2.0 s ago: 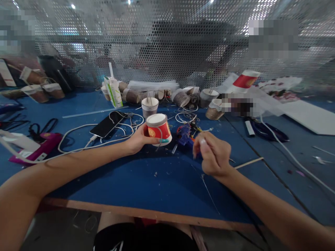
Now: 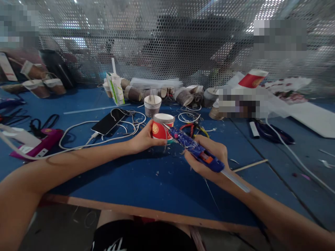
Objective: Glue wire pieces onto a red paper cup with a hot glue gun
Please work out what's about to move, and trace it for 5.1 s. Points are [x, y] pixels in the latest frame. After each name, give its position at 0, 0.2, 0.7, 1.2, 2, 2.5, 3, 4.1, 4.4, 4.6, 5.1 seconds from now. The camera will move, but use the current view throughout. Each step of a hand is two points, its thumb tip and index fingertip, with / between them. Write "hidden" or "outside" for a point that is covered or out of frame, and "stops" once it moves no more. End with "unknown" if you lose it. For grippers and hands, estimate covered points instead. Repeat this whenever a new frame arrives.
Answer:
blue hot glue gun: [196, 149] [197, 149] [198, 149] [203, 149] [203, 147] [204, 146] [203, 146] [190, 133] stops
left hand: [169, 143]/[163, 124] [169, 142]/[163, 124] [168, 143]/[163, 124] [166, 142]/[164, 123] [167, 143]/[167, 124] [166, 143]/[167, 126] [164, 144]/[166, 127] [168, 136]/[160, 123] [169, 136]/[162, 122] [171, 138]/[163, 125] [173, 141]/[162, 129]
right hand: [187, 149]/[196, 155] [187, 150]/[197, 155] [188, 150]/[198, 155] [191, 149]/[202, 156] [194, 148]/[204, 156] [195, 147]/[206, 156] [194, 146]/[207, 154] [169, 170]/[165, 159] [187, 146]/[182, 147] [201, 130]/[196, 138] [185, 146]/[178, 153]

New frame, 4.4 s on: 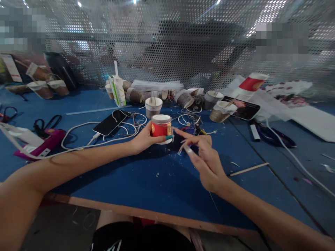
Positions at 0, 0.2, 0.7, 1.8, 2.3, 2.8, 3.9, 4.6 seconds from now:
red paper cup: [162, 129] [164, 131] [164, 133] [166, 133] [166, 134] [166, 134] [162, 137] [162, 137]
left hand: [169, 138]/[163, 124] [171, 140]/[164, 127] [173, 143]/[162, 131] [168, 144]/[167, 128] [168, 147]/[168, 128] [168, 146]/[168, 128] [166, 152]/[170, 136] [165, 151]/[170, 136]
right hand: [187, 148]/[182, 149] [201, 132]/[196, 140] [185, 148]/[178, 155] [206, 136]/[197, 149] [196, 143]/[193, 155] [210, 138]/[205, 159] [216, 130]/[210, 148] [221, 127]/[212, 144]

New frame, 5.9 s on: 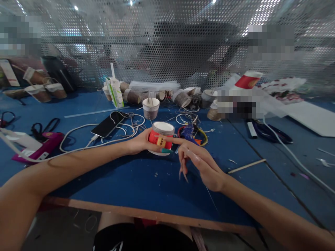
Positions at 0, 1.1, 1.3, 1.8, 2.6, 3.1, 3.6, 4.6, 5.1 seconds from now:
red paper cup: [161, 138] [158, 128] [157, 126] [160, 130] [161, 131] [160, 131] [160, 132] [158, 127] [160, 131]
blue hot glue gun: [187, 135] [190, 140] [189, 139] [213, 133] [201, 146] [202, 145] [201, 146] [187, 141] [181, 144]
left hand: [164, 153]/[169, 134] [158, 132]/[161, 125] [158, 131]/[161, 123] [161, 142]/[163, 126] [162, 145]/[166, 128] [160, 143]/[166, 127] [161, 144]/[166, 129] [162, 136]/[159, 123] [166, 144]/[163, 126]
right hand: [186, 152]/[187, 171] [189, 148]/[198, 140] [195, 147]/[196, 142] [196, 136]/[196, 136] [184, 147]/[193, 154] [190, 146]/[200, 154] [191, 147]/[202, 155] [179, 151]/[189, 129] [183, 164]/[178, 151]

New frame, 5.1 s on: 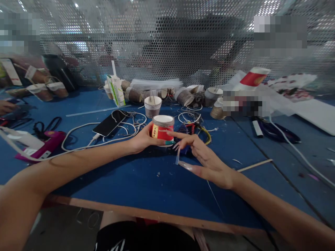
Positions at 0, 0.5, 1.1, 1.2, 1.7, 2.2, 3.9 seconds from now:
right hand: [186, 164]/[181, 151] [211, 127]/[206, 136] [210, 127]/[204, 141] [202, 133]/[197, 145] [204, 133]/[198, 145] [229, 116]/[226, 126] [216, 58]/[206, 58]

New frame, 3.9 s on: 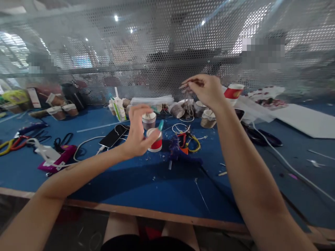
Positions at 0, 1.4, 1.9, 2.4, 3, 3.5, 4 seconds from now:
short piece of twine: [188, 98] [145, 108] [129, 111] [135, 110] [146, 110] [149, 114] [154, 119]

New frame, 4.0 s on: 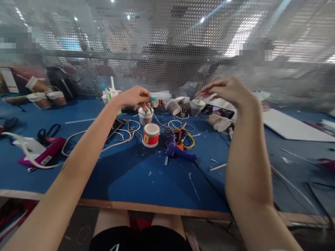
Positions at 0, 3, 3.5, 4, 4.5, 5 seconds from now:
twine-wrapped cup with white trim: [220, 123] hidden [201, 122] [201, 122] [212, 122] [207, 118]
short piece of twine: [154, 114] [157, 118] [163, 115] [162, 107] [160, 114] [159, 117]
left hand: [156, 102]/[154, 104] [157, 108]/[163, 108] [164, 96]/[170, 92] [167, 91]/[169, 84] [160, 102]/[164, 104] [161, 108]/[164, 110]

